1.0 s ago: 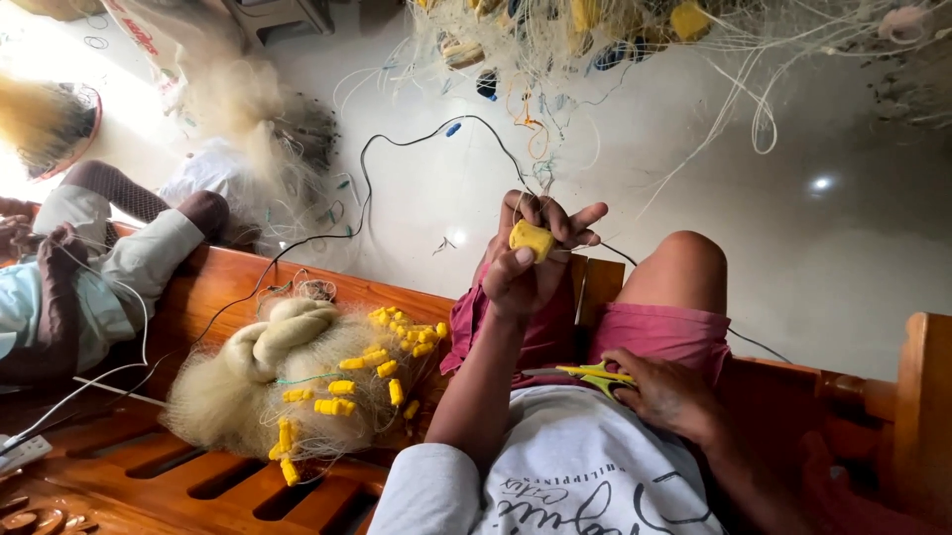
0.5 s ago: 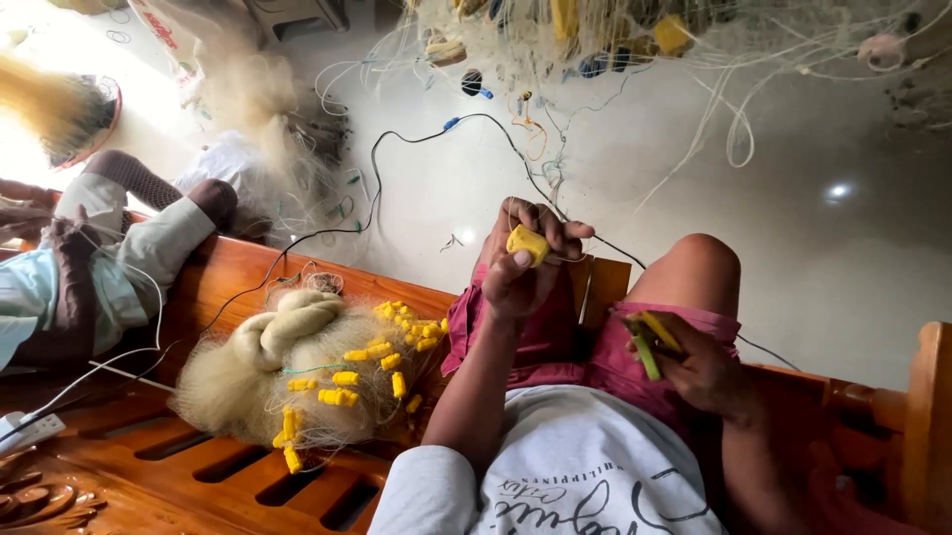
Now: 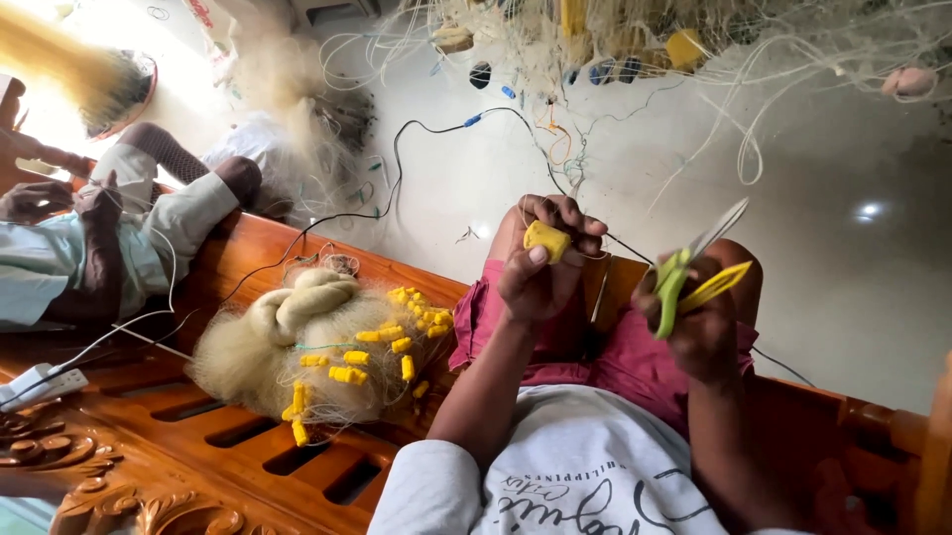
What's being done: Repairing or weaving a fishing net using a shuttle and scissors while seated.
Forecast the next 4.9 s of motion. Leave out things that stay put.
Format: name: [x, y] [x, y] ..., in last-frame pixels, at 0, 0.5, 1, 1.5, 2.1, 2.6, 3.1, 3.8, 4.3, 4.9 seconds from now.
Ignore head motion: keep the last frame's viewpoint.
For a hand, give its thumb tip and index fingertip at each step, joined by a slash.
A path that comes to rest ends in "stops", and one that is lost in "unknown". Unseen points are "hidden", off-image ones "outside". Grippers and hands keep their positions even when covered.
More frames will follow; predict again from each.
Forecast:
green-handled scissors: [687, 265] [724, 182] [774, 186] [808, 184] [796, 183] [790, 186] [790, 183] [789, 189] [759, 186] [737, 195]
yellow netting shuttle: [714, 287] [758, 212] [802, 212] [844, 209] [835, 206] [828, 208] [817, 206] [808, 215] [771, 205] [743, 212]
yellow net float: [546, 241] [549, 237] [564, 228] [596, 231] [602, 232] [594, 234] [594, 226] [567, 198] [574, 218] [574, 218]
left hand: [545, 252]/[548, 219] [548, 247]/[550, 217] [562, 235]/[570, 213] [600, 240]/[598, 217] [602, 238]/[609, 214] [623, 244]/[597, 214] [615, 244]/[590, 207] [592, 215]/[576, 177] [603, 231]/[581, 195] [601, 223]/[584, 196]
right hand: [637, 294]/[658, 254] [636, 201]/[691, 174] [678, 202]/[735, 184] [715, 197]/[769, 184] [707, 200]/[758, 185] [702, 199]/[756, 181] [693, 199]/[748, 177] [698, 200]/[753, 176] [684, 202]/[728, 172] [659, 214]/[708, 175]

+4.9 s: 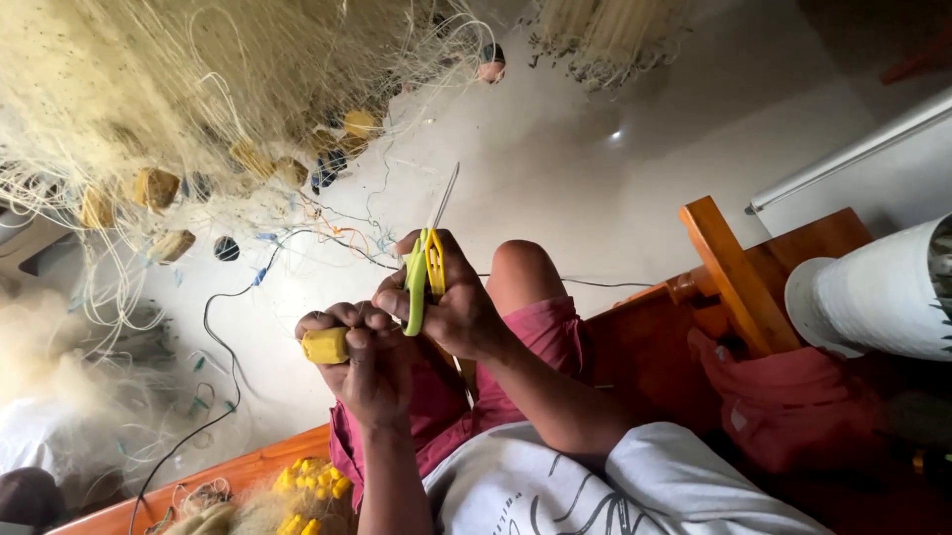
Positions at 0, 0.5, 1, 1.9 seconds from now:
green-handled scissors: [422, 253] [429, 233] [441, 219] [468, 188]
yellow netting shuttle: [436, 262] [448, 240] [471, 218] [501, 177]
yellow net float: [326, 345] [313, 346] [309, 324] [296, 326]
left hand: [352, 332]/[322, 321] [344, 334]/[319, 328] [325, 319]/[312, 301] [307, 316]/[306, 307]
right hand: [377, 305]/[392, 252] [391, 286]/[405, 239] [394, 261]/[417, 221] [423, 216]/[449, 193]

